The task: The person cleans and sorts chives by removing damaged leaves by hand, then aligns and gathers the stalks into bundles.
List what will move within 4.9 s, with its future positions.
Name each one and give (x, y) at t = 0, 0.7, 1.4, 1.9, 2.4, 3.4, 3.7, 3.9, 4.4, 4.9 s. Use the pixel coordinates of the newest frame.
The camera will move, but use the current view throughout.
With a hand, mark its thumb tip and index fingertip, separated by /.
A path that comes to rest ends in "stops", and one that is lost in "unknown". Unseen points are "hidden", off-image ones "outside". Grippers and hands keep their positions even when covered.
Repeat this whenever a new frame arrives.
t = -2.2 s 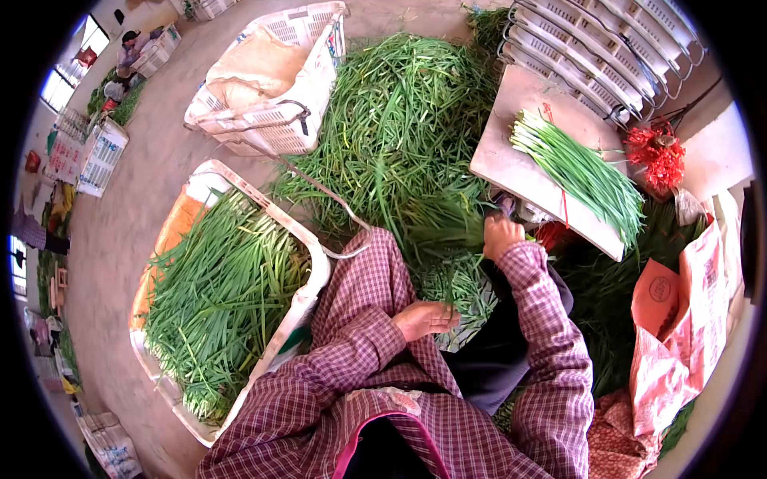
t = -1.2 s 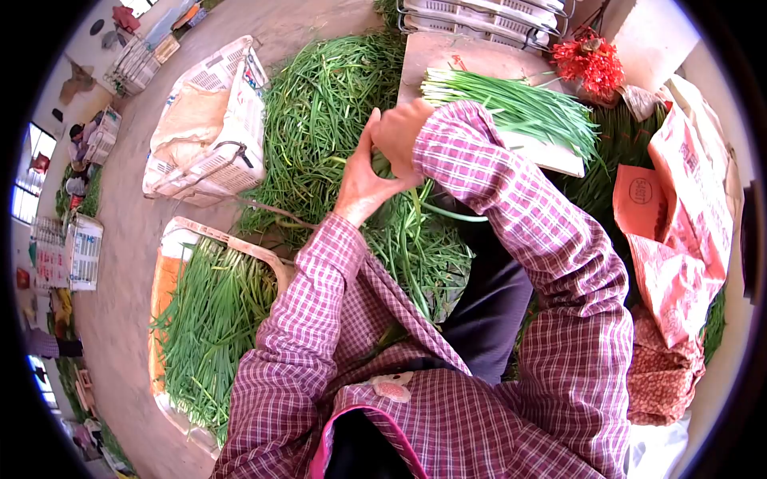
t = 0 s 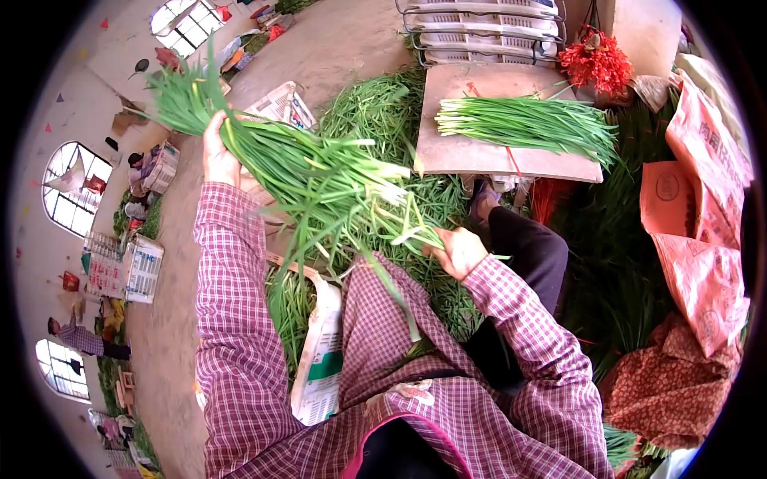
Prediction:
bunch of green chives: (294, 162) (280, 142) (281, 152) (286, 140) (295, 142) (297, 172) (285, 191) (279, 196) (256, 212) (277, 227)
left hand: (222, 111)/(229, 110) (219, 102)/(224, 107) (209, 115)/(215, 117) (214, 110)/(224, 110) (212, 120)/(223, 119) (209, 138)/(224, 134) (195, 152)/(203, 150) (194, 165)/(200, 163) (172, 190)/(175, 188) (193, 203)/(197, 195)
right hand: (432, 251)/(430, 234) (372, 188)/(398, 161) (464, 224)/(466, 215) (370, 209)/(378, 203) (366, 223)/(363, 203) (414, 211)/(435, 136) (400, 227)/(410, 224) (439, 245)/(446, 243) (436, 245)/(433, 225) (366, 229)/(371, 219)

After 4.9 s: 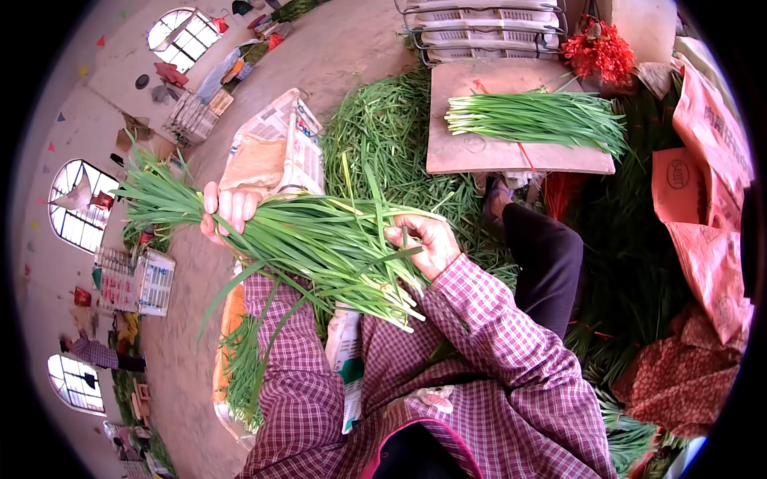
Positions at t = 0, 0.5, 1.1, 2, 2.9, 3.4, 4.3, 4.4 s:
bunch of green chives: (294, 237) (312, 242) (277, 238) (283, 239) (284, 237) (288, 236) (297, 236) (298, 237)
left hand: (205, 217)/(209, 209) (236, 214)/(239, 208) (188, 225)/(190, 220) (198, 222)/(202, 218) (207, 217)/(211, 214) (204, 212)/(209, 209) (226, 198)/(235, 199) (232, 197)/(242, 202)
right hand: (385, 234)/(390, 224) (425, 248)/(423, 242) (434, 224)/(427, 205) (394, 240)/(400, 231) (436, 253)/(445, 250) (461, 256)/(473, 248) (402, 255)/(388, 246) (416, 250)/(408, 239)

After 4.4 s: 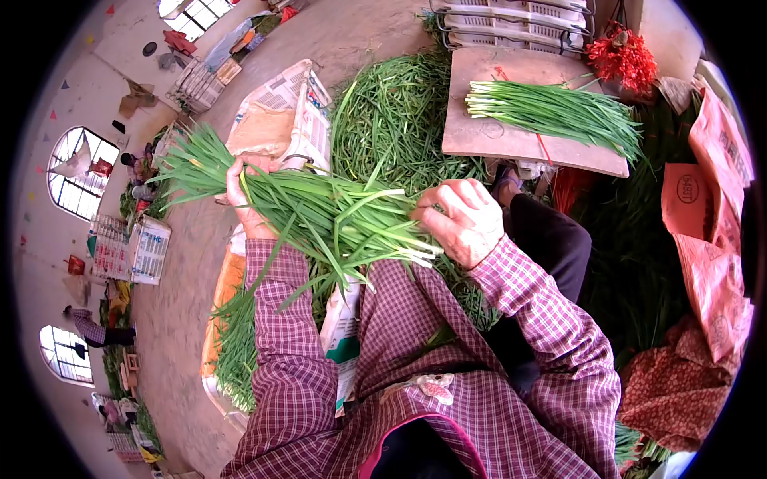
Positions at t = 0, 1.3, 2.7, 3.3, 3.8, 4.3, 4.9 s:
bunch of green chives: (306, 206) (306, 197) (346, 179) (356, 189) (335, 189) (345, 196) (350, 228)
left hand: (238, 159)/(249, 165) (231, 174)/(235, 185) (271, 168)/(287, 162) (281, 165)/(302, 161) (263, 175)/(279, 169) (281, 181)/(290, 181) (280, 224)/(292, 217)
right hand: (434, 228)/(427, 215) (467, 221)/(478, 209) (395, 189)/(411, 175) (432, 197)/(427, 218) (484, 218)/(501, 199) (432, 176)/(452, 172) (459, 209)/(471, 199)

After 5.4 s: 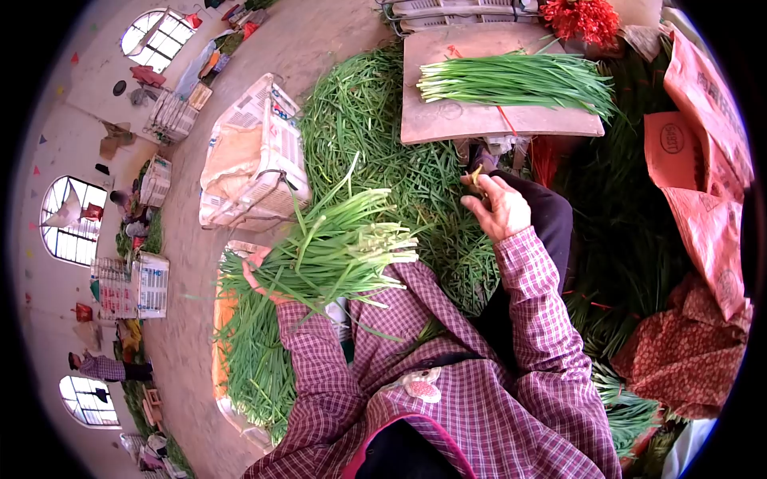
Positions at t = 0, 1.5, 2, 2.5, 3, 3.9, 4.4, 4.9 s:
bunch of green chives: (321, 251) (306, 261) (291, 255) (281, 259) (290, 258) (293, 253) (295, 245) (283, 247)
left hand: (247, 261)/(256, 263) (226, 263)/(234, 268) (212, 261)/(216, 261) (215, 263)/(218, 259) (226, 260)/(228, 252) (217, 246)/(222, 247) (228, 228)/(232, 230) (208, 243)/(211, 244)
right hand: (467, 197)/(470, 184) (461, 205)/(460, 193) (370, 245)/(380, 235) (433, 201)/(424, 200) (359, 246)/(363, 232) (546, 171)/(537, 169) (374, 250)/(367, 243) (466, 209)/(461, 199)

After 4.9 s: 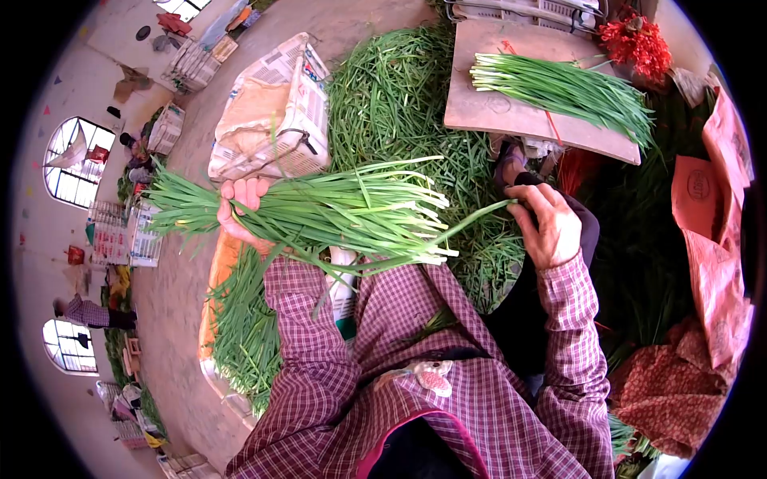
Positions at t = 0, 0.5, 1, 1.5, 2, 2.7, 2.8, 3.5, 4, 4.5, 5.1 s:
bunch of green chives: (309, 212) (309, 211) (309, 212) (310, 212) (311, 219) (310, 218) (307, 218) (294, 221) (305, 225) (311, 225) (313, 225)
left hand: (224, 197)/(228, 198) (222, 203)/(227, 198) (229, 200)/(235, 196) (236, 196)/(240, 197) (227, 205)/(232, 208) (219, 206)/(226, 210) (215, 210)/(223, 212) (209, 218)/(214, 219) (223, 211)/(229, 211) (233, 209)/(238, 209) (237, 206)/(241, 206)
right hand: (515, 208)/(513, 197) (415, 251)/(419, 242) (409, 252)/(403, 245) (418, 238)/(416, 237) (524, 221)/(524, 221) (456, 239)/(449, 246) (485, 226)/(478, 240) (510, 215)/(514, 217) (417, 236)/(403, 219) (404, 218)/(396, 186) (414, 196)/(411, 194)

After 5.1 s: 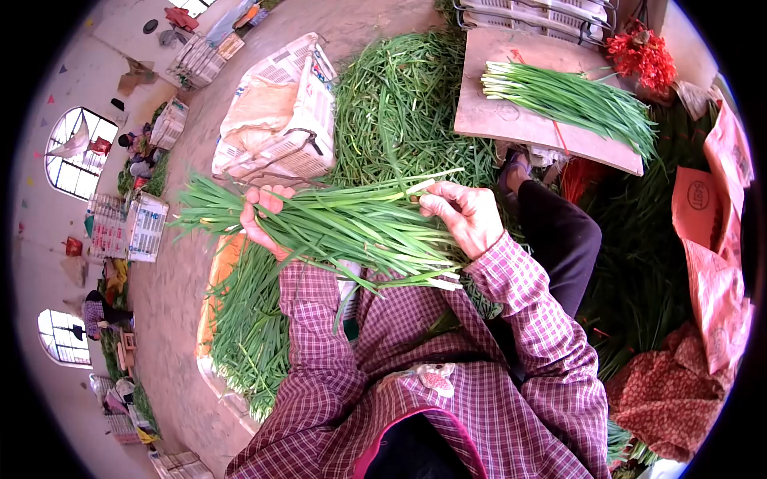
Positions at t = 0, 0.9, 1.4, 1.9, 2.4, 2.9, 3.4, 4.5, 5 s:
bunch of green chives: (324, 225) (323, 211) (310, 213) (315, 194) (318, 190) (310, 189) (299, 188) (303, 118) (487, 234)
left hand: (247, 203)/(252, 203) (253, 190)/(263, 187) (256, 188)/(263, 190) (268, 162)/(286, 171) (252, 152)/(271, 157) (239, 157)/(258, 161) (229, 155)/(245, 163) (337, 117)/(343, 104) (509, 331)/(545, 324)
right hand: (428, 199)/(424, 197) (388, 245)/(399, 235) (501, 201)/(495, 214) (389, 255)/(388, 248) (441, 248)/(433, 234) (488, 220)/(488, 220) (450, 252)/(451, 227) (457, 175)/(378, 212) (503, 208)/(456, 219)

